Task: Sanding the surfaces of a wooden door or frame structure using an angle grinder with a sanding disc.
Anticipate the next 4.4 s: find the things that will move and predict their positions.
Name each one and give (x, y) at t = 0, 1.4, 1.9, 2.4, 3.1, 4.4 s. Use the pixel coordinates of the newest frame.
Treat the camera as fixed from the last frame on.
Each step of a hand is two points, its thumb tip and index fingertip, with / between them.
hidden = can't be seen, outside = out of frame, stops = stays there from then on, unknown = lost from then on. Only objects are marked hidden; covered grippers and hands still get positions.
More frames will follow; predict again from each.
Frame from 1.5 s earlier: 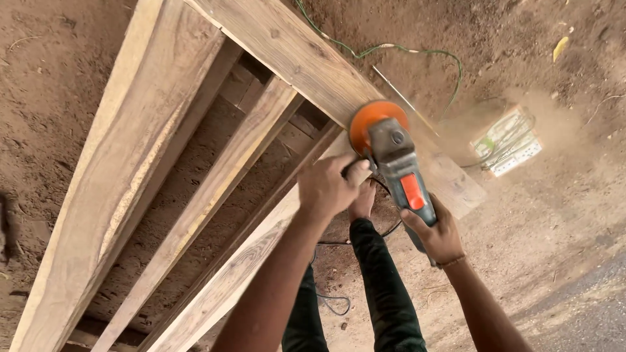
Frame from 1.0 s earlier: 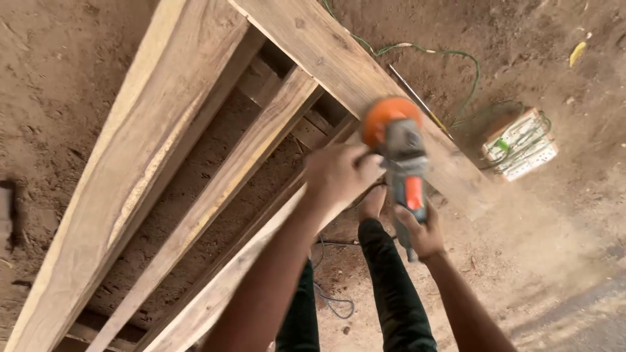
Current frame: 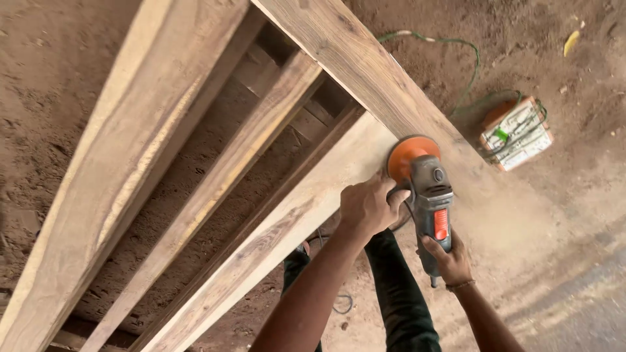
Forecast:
angle grinder with orange sanding disc: (430, 196) (239, 44) outside outside (160, 95) (102, 207)
left hand: (406, 191)/(387, 193) (198, 50)/(200, 55) outside/(161, 6) outside/(187, 8) (118, 110)/(126, 115) (89, 222)/(102, 220)
right hand: (425, 236)/(428, 227) (263, 96)/(289, 89) (232, 51)/(266, 52) (255, 47)/(283, 46) (183, 144)/(216, 128) (119, 233)/(151, 207)

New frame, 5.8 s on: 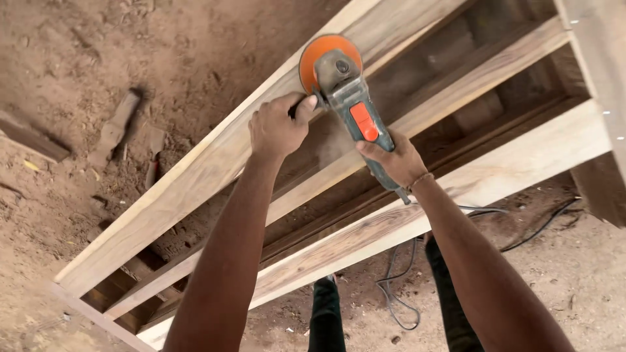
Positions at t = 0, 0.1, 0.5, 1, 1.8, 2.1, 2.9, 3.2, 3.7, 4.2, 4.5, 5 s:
angle grinder with orange sanding disc: (351, 98) (323, 110) (233, 167) (191, 216) (429, 65) (387, 98) (306, 136) (262, 161) (209, 195) (174, 216) (154, 231) (117, 262)
left hand: (314, 96)/(307, 103) (287, 113)/(282, 120) (196, 178)/(200, 180) (170, 226)/(176, 224) (389, 63)/(368, 76) (350, 95)/(340, 100) (271, 141)/(268, 148) (228, 169)/(229, 173) (177, 204)/(182, 206) (143, 227)/(148, 237) (123, 245)/(133, 247) (107, 273)/(115, 268)
right hand: (359, 143)/(368, 145) (334, 157)/(346, 155) (247, 207)/(267, 198) (213, 247)/(235, 224) (426, 126)/(428, 128) (393, 151)/(394, 145) (317, 183)/(329, 178) (273, 203)/(291, 197) (224, 229)/(236, 223) (195, 245)/(210, 240) (177, 259)/(190, 252) (123, 296)/(150, 269)

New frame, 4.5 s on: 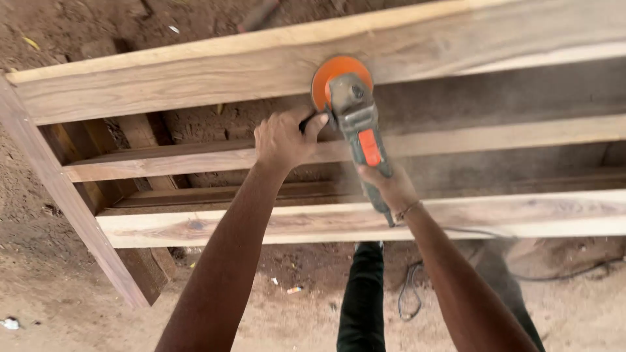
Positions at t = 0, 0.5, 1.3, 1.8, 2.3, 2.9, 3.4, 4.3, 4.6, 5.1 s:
angle grinder with orange sanding disc: (359, 122) (250, 136) (496, 96) (320, 113) (149, 117) (255, 95) (345, 81) (542, 55) (585, 77) (333, 98)
left hand: (327, 118)/(312, 128) (223, 144)/(221, 143) (457, 92)/(441, 98) (284, 122)/(280, 115) (130, 136)/(137, 136) (224, 111)/(231, 114) (310, 96)/(311, 100) (494, 58)/(479, 65) (556, 56)/(527, 51) (299, 89)/(290, 92)
right hand: (359, 170)/(360, 168) (264, 185)/(285, 167) (492, 159)/(500, 150) (340, 159)/(355, 144) (177, 156)/(206, 134) (281, 138)/(305, 123) (368, 130)/(389, 114) (550, 121)/(561, 115) (562, 131)/(548, 136) (333, 145)/(342, 143)

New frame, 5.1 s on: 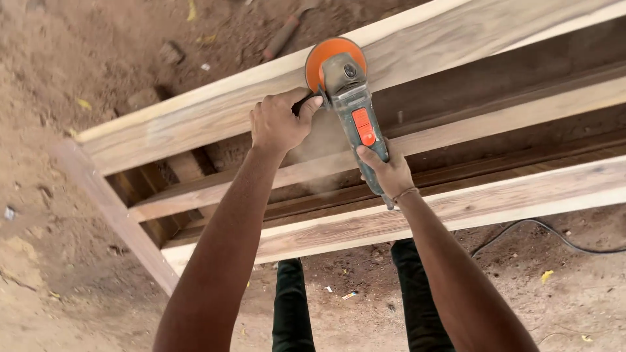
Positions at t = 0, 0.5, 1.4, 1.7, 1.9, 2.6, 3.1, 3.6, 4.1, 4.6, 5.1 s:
angle grinder with orange sanding disc: (353, 102) (220, 138) (315, 131) (398, 106) (441, 95) (174, 168) (106, 195) (102, 188) (102, 187) (100, 174) (93, 189)
left hand: (321, 98)/(311, 102) (183, 146)/(181, 140) (281, 146)/(282, 142) (360, 116)/(357, 116) (399, 89)/(388, 92) (133, 179)/(138, 172) (75, 211)/(90, 203) (76, 203)/(89, 196) (82, 203)/(94, 195) (85, 197)/(96, 190) (71, 206)/(83, 199)
right hand: (359, 148)/(364, 144) (233, 178)/(254, 174) (341, 176)/(363, 164) (421, 156)/(441, 146) (439, 147)/(444, 146) (197, 203)/(216, 193) (127, 229)/(149, 213) (122, 223)/(152, 206) (115, 222)/(150, 205) (121, 210)/(157, 195) (116, 211)/(147, 189)

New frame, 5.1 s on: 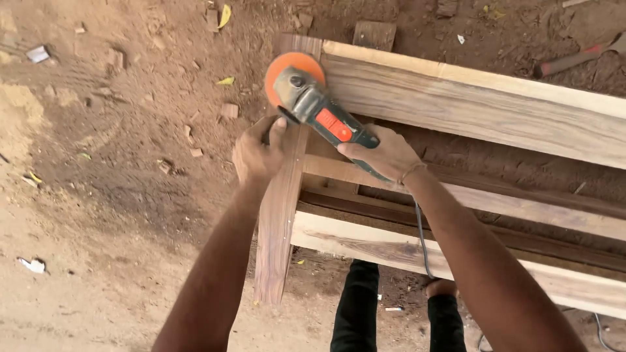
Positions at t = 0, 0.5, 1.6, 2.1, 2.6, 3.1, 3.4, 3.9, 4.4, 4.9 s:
angle grinder with orange sanding disc: (311, 106) (295, 98) (326, 107) (335, 90) (349, 85) (350, 90) (327, 67) (331, 108) (310, 113) (346, 98)
left hand: (283, 112)/(278, 107) (267, 116)/(262, 110) (300, 116)/(293, 107) (305, 112)/(298, 101) (313, 109)/(307, 104) (317, 112)/(310, 107) (289, 91)/(285, 88) (300, 124)/(296, 116) (281, 125)/(276, 116) (315, 116)/(309, 110)
right hand: (342, 146)/(355, 135) (325, 146)/(340, 138) (358, 151)/(372, 138) (370, 145)/(387, 133) (382, 136)/(396, 122) (380, 135)/(392, 115) (357, 121)/(372, 114) (363, 150)/(377, 134) (342, 154)/(355, 140) (379, 147)/(395, 136)

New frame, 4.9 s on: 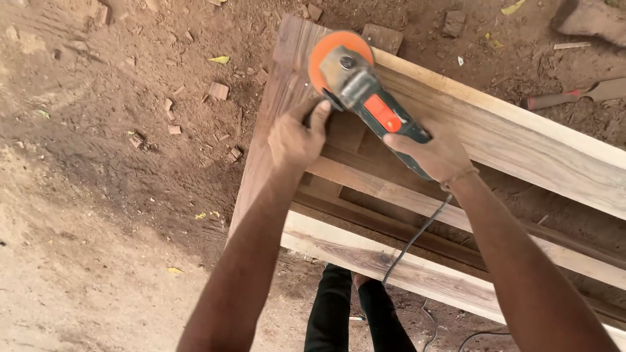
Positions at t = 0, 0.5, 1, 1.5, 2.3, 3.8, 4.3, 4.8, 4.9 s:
angle grinder with orange sanding disc: (361, 91) (338, 63) (409, 97) (448, 125) (437, 120) (534, 198) (418, 142) (353, 116) (393, 138)
left hand: (329, 103)/(321, 98) (307, 79)/(301, 72) (374, 104)/(365, 101) (413, 126)/(403, 121) (405, 122)/(394, 121) (520, 179)/(498, 176) (405, 126)/(396, 119) (325, 115)/(314, 110) (366, 131)/(355, 126)
right hand: (387, 145)/(401, 137) (368, 121)/(384, 115) (430, 151)/(438, 148) (456, 173)/(456, 170) (453, 171)/(461, 170) (519, 241)/(509, 236) (411, 184)/(404, 178) (363, 168)/(371, 164) (400, 188)/(405, 184)

